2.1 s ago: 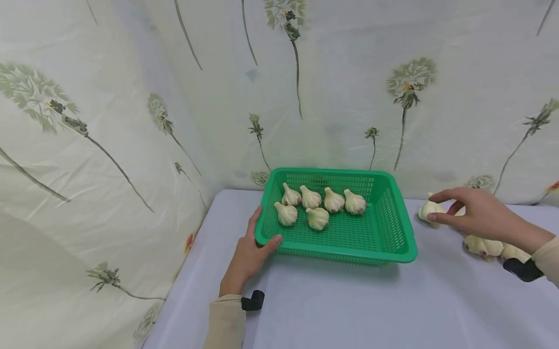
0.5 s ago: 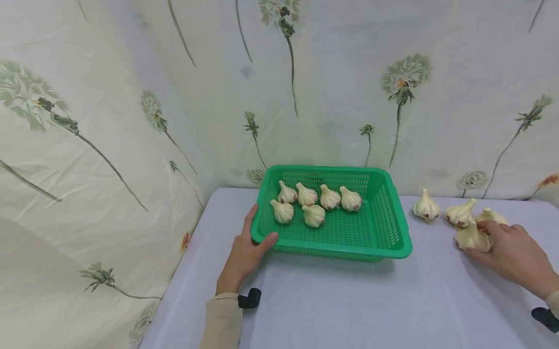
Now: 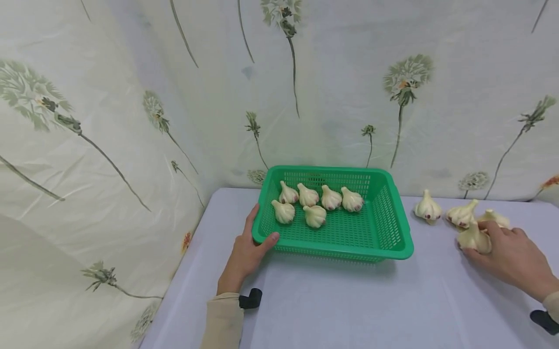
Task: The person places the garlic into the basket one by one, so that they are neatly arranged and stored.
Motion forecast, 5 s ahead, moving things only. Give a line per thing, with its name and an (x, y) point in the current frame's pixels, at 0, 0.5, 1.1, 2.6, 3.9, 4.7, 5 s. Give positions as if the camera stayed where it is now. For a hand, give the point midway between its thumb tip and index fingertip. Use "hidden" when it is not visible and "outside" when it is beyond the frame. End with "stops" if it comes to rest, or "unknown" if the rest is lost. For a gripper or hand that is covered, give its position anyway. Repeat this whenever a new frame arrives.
white garlic bulb: (474, 239) (472, 240) (453, 224) (360, 196) (346, 225) (344, 225) (342, 221)
right hand: (481, 237) (474, 237) (455, 222) (366, 195) (355, 227) (349, 226) (347, 221)

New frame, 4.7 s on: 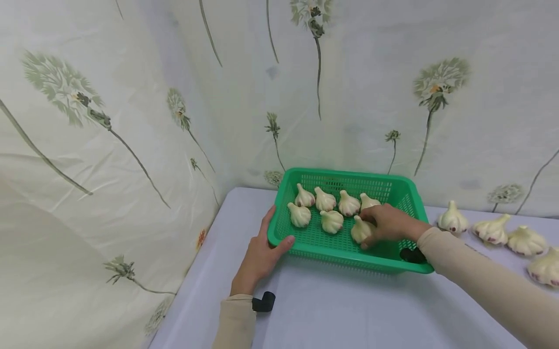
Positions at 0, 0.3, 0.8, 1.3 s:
right hand: (367, 233) (366, 228) (366, 224) (365, 219)

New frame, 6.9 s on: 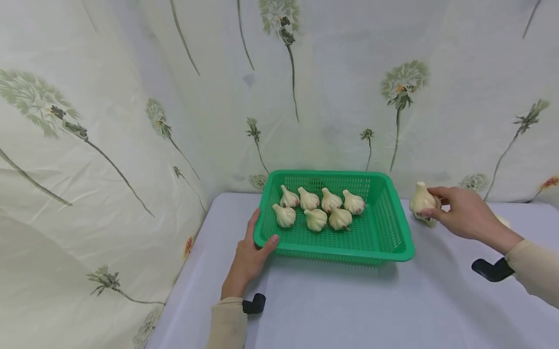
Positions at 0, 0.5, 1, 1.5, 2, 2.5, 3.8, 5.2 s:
white garlic bulb: (423, 202) (396, 191) (377, 193) (364, 204) (365, 213) (364, 217) stops
right hand: (430, 200) (404, 190) (385, 192) (373, 204) (372, 214) (374, 217) (382, 193) (438, 210)

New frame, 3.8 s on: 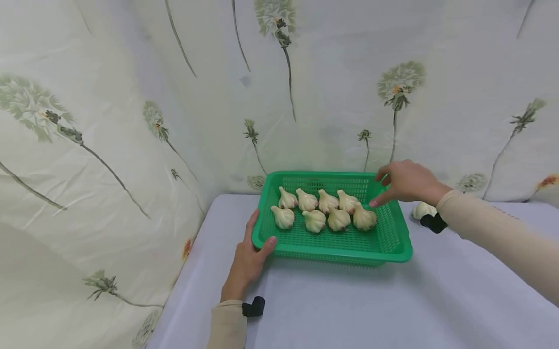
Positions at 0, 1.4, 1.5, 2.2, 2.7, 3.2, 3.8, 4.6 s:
white garlic bulb: (425, 210) (425, 210) (428, 209) (427, 209) (425, 208) (429, 190) (409, 176) (330, 192)
right hand: (379, 194) (435, 210) (434, 214) (431, 210) (429, 210) (431, 193) (412, 178) (339, 192)

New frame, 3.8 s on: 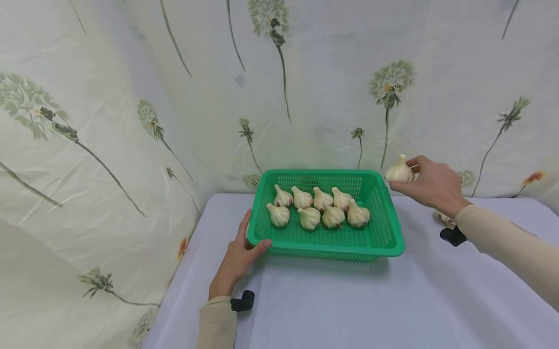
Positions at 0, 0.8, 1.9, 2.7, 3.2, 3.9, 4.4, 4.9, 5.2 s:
white garlic bulb: (400, 173) (325, 189) (282, 228) (278, 233) stops
right hand: (404, 175) (334, 189) (293, 227) (288, 233) (288, 231) (352, 196) (420, 201) (463, 213) (461, 216)

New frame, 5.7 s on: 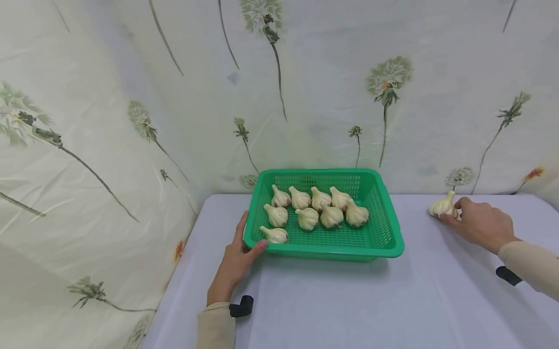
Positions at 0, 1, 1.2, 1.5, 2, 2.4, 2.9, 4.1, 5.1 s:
white garlic bulb: (445, 208) (435, 205) (434, 205) (435, 209) (436, 210) (436, 211) (436, 210) (362, 190) (304, 221)
right hand: (455, 212) (444, 205) (444, 206) (445, 208) (447, 209) (447, 209) (447, 208) (374, 190) (321, 221)

